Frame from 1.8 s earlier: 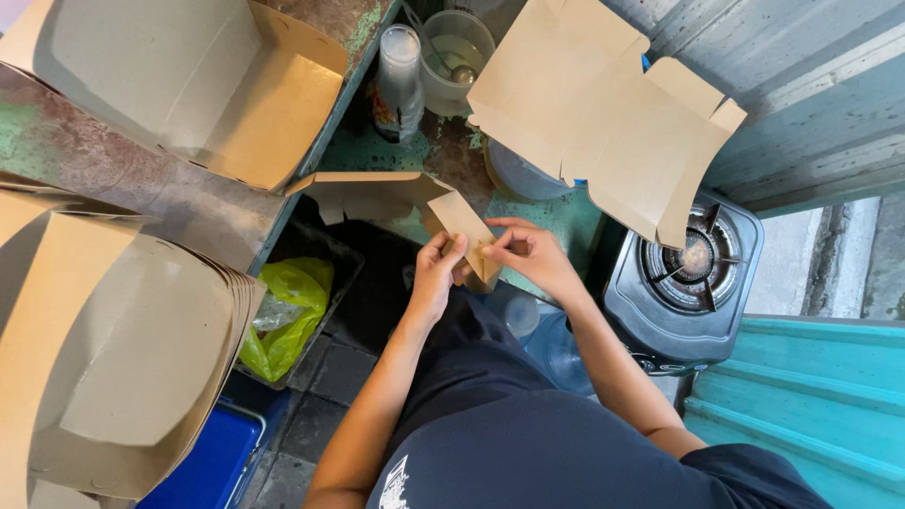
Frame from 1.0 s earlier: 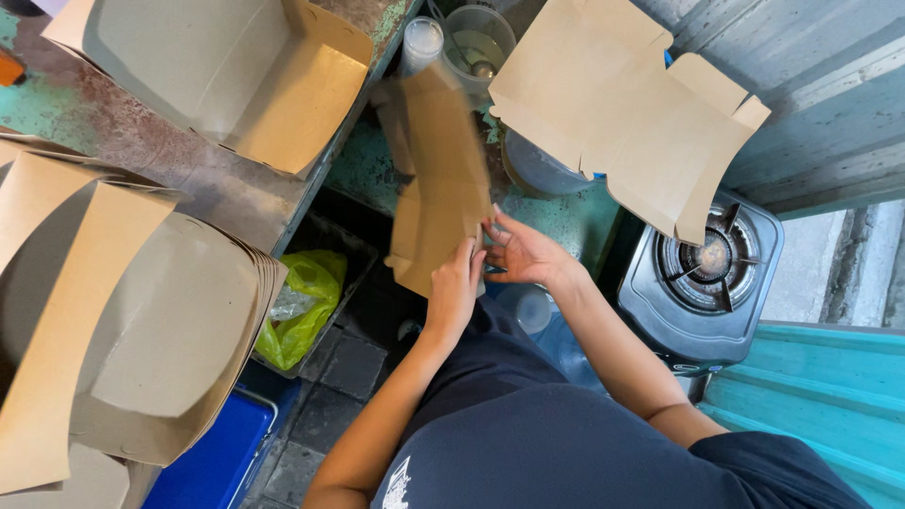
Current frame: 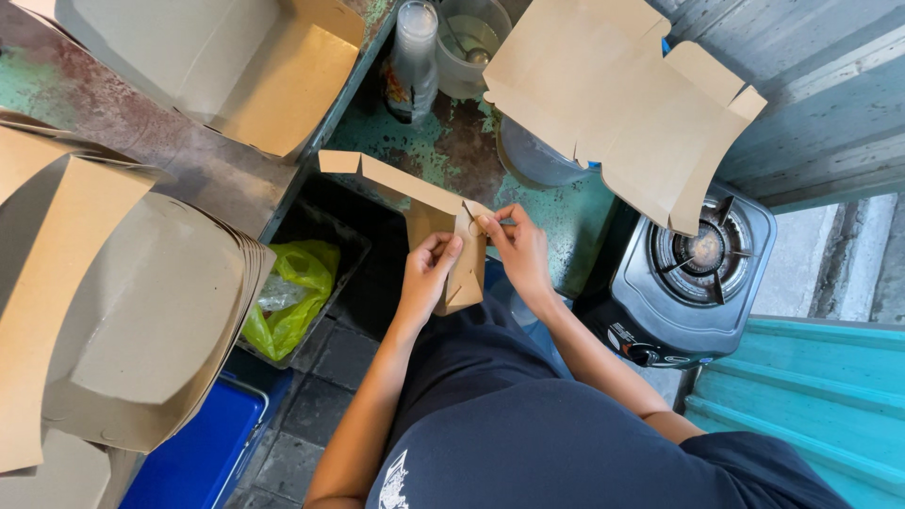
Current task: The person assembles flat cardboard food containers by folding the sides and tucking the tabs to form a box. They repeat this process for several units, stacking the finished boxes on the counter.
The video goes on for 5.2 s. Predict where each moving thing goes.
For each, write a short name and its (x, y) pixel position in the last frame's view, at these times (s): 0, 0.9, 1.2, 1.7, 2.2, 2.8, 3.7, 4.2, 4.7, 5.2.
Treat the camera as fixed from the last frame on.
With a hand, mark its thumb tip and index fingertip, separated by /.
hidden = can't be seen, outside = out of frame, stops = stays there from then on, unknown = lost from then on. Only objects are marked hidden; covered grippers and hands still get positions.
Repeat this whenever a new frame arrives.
brown cardboard food box: (431, 219) (404, 217) (473, 225) (433, 251) (449, 278) (453, 280) (443, 269) (443, 245) (427, 235) (432, 228)
left hand: (456, 244)/(461, 244) (466, 250)/(460, 247) (457, 276)/(460, 262) (438, 262)/(420, 235) (447, 243)/(448, 241) (462, 251)/(461, 233) (411, 185)/(424, 199) (453, 227)/(446, 231) (453, 223)/(447, 227) (463, 219)/(461, 209)
right hand: (484, 220)/(495, 225) (475, 235)/(494, 215) (481, 197)/(476, 145) (450, 203)/(448, 197) (478, 226)/(471, 226) (455, 220)/(432, 204) (481, 236)/(470, 213) (481, 217)/(480, 211) (469, 218)/(470, 210) (479, 212)/(481, 203)

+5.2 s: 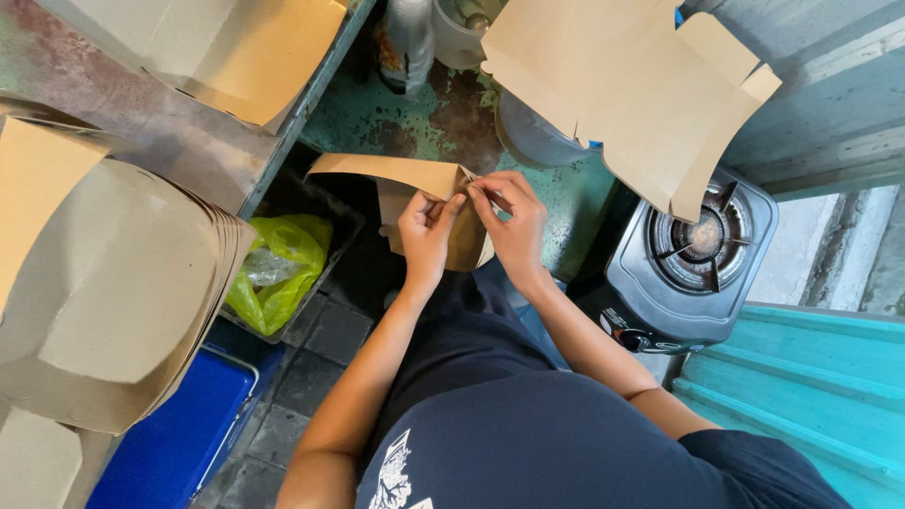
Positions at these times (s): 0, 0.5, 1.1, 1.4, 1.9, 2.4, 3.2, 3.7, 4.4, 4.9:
brown cardboard food box: (424, 206) (418, 207) (413, 207) (412, 208) (421, 213) (427, 221) (413, 206) (411, 218) (363, 199) (444, 263)
left hand: (457, 199)/(455, 188) (456, 199)/(451, 185) (456, 199)/(452, 186) (457, 199)/(453, 188) (457, 202)/(451, 187) (456, 200)/(454, 198) (460, 207)/(458, 200) (479, 219)/(478, 195) (391, 196)/(396, 181) (413, 221)/(408, 248)
right hand: (473, 192)/(475, 183) (473, 187)/(474, 178) (471, 186)/(471, 177) (474, 184)/(473, 179) (473, 187)/(473, 177) (469, 194)/(469, 185) (472, 197)/(470, 181) (487, 206)/(491, 167) (467, 259)/(467, 236) (446, 235)/(442, 219)

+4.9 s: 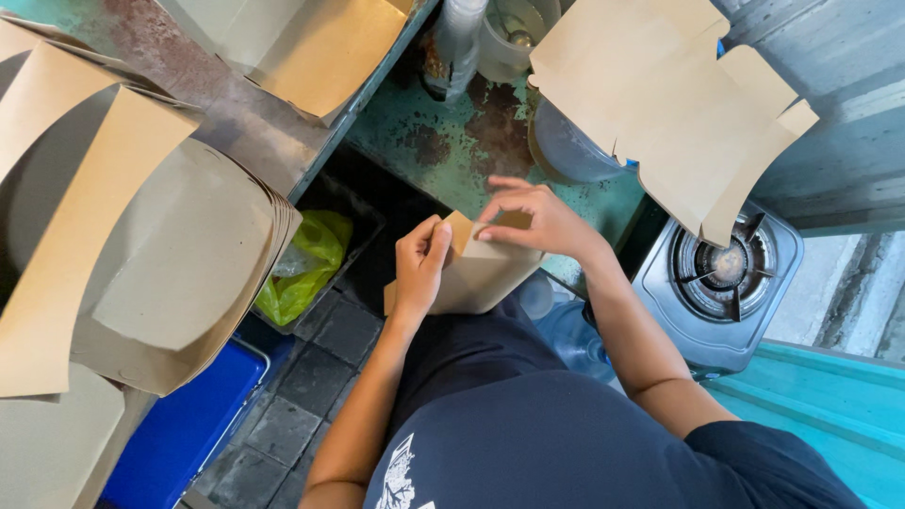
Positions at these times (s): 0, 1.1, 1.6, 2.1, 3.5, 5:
brown cardboard food box: (474, 266) (457, 211) (465, 208) (463, 205) (457, 275) (460, 232)
left hand: (447, 223)/(438, 249) (471, 252)/(471, 249) (476, 251)/(477, 249) (479, 256)/(481, 256) (398, 234)/(389, 180) (424, 225)/(369, 174)
right hand: (481, 237)/(478, 222) (490, 263)/(487, 254) (493, 261)/(491, 253) (497, 263)/(493, 252) (534, 289)/(530, 272) (543, 218)/(554, 202)

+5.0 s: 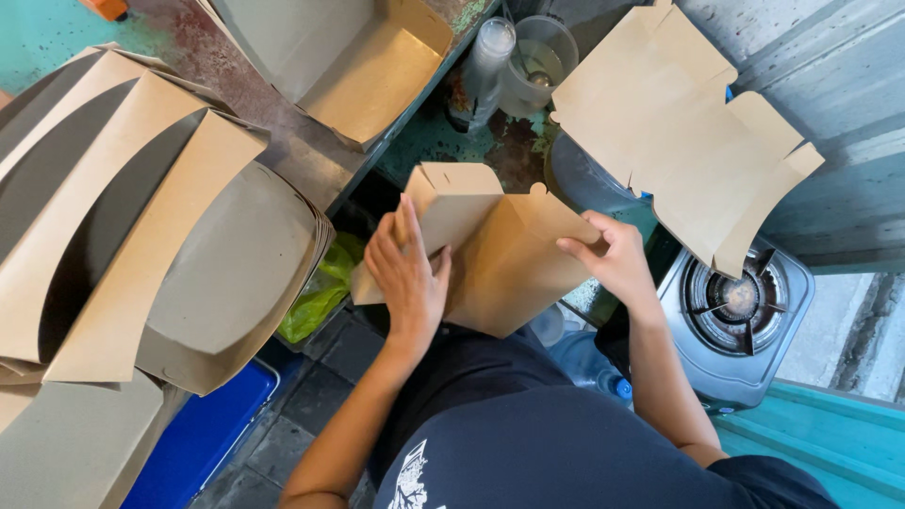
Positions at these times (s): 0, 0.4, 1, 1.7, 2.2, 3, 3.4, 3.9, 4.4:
brown cardboard food box: (481, 254) (489, 218) (507, 199) (444, 173) (481, 144) (528, 260) (514, 285) (518, 287) (505, 265)
left hand: (446, 247)/(400, 196) (510, 301)/(479, 241) (478, 276)/(409, 213) (454, 217)/(432, 171) (481, 202)/(456, 147) (469, 285)/(474, 204) (419, 248)/(445, 217) (405, 246)/(427, 207) (425, 227)/(450, 189)
right hand: (560, 244)/(570, 230) (538, 231)/(552, 222) (621, 265)/(615, 255) (497, 277)/(481, 256) (553, 242)/(554, 230) (504, 263)/(493, 214) (510, 206)/(512, 168) (542, 205)/(546, 198) (535, 212)/(531, 198)

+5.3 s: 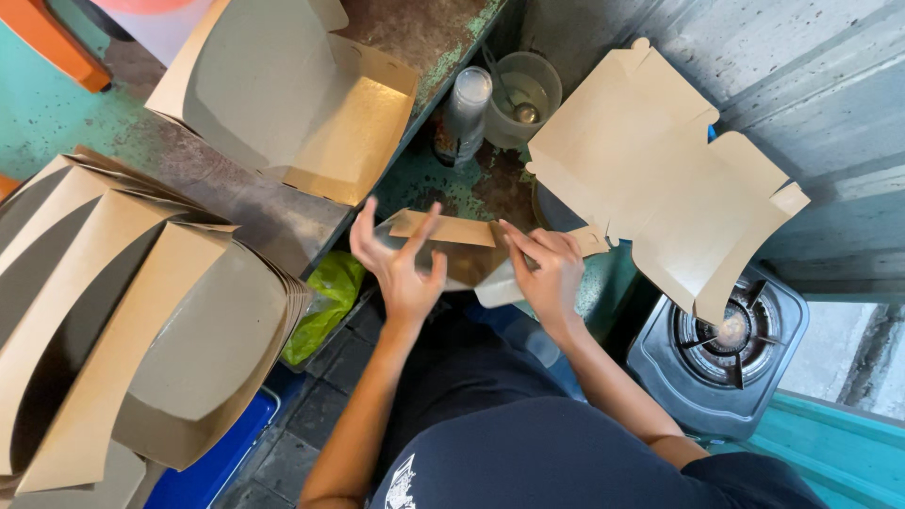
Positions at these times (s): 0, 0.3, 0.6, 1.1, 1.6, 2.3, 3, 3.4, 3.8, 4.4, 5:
brown cardboard food box: (474, 254) (471, 249) (475, 253) (490, 259) (497, 255) (491, 249) (488, 253) (501, 250) (493, 253) stops
left hand: (438, 254)/(431, 217) (445, 238)/(353, 233) (453, 246)/(414, 240) (466, 251)/(470, 249) (483, 257)/(488, 259) (486, 265)/(493, 263) (480, 268)/(491, 269) (503, 282)/(504, 278) (501, 270)/(503, 260) (482, 259)/(487, 265) (488, 265)/(496, 268)
right hand: (511, 240)/(506, 225) (505, 253)/(501, 236) (503, 259)/(498, 241) (500, 266)/(503, 255) (504, 279)/(513, 271) (509, 268)/(520, 269) (510, 275)/(515, 268) (510, 250)/(503, 252) (502, 258)/(505, 256) (509, 254)/(519, 254) (512, 253)/(523, 256)

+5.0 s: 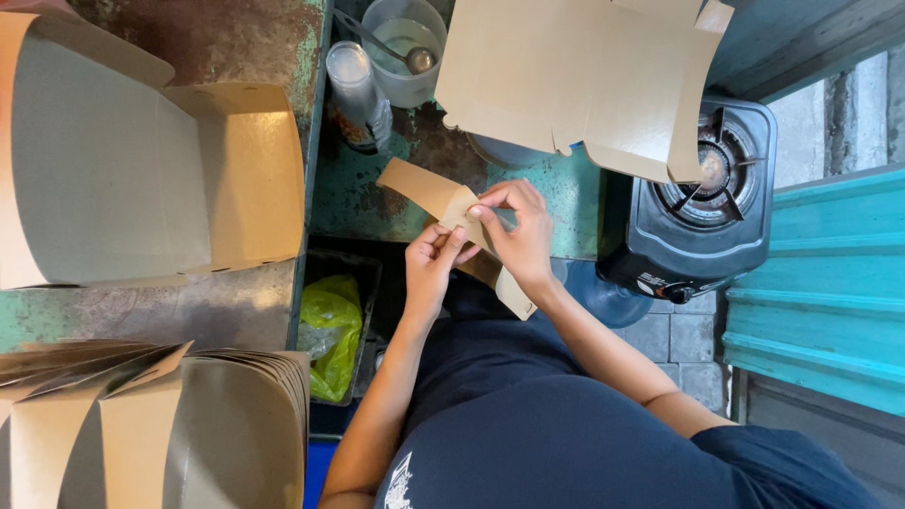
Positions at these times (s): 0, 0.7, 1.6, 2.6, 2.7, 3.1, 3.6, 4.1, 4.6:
brown cardboard food box: (458, 223) (464, 219) (464, 240) (172, 141) (138, 142) (176, 158) (215, 101) (252, 66) (223, 81)
stack of nested cardboard boxes: (149, 170) (149, 170) (149, 170) hidden hidden hidden (209, 128) (249, 88) (220, 99)
left hand: (459, 231)/(468, 229) (462, 231)/(458, 223) (435, 246)/(432, 269) (182, 263)/(160, 264) (181, 266)/(135, 293) (164, 247)/(173, 229) (214, 216)/(94, 181) (110, 115)/outside (62, 217)/outside
right hand: (476, 208)/(488, 206) (476, 212)/(479, 204) (544, 232)/(510, 208) (325, 50)/(313, 42) (266, 43)/(262, 32) (280, 103)/(289, 100) (312, 39)/(311, 32) (314, 32)/(311, 23) (295, 50)/(294, 41)

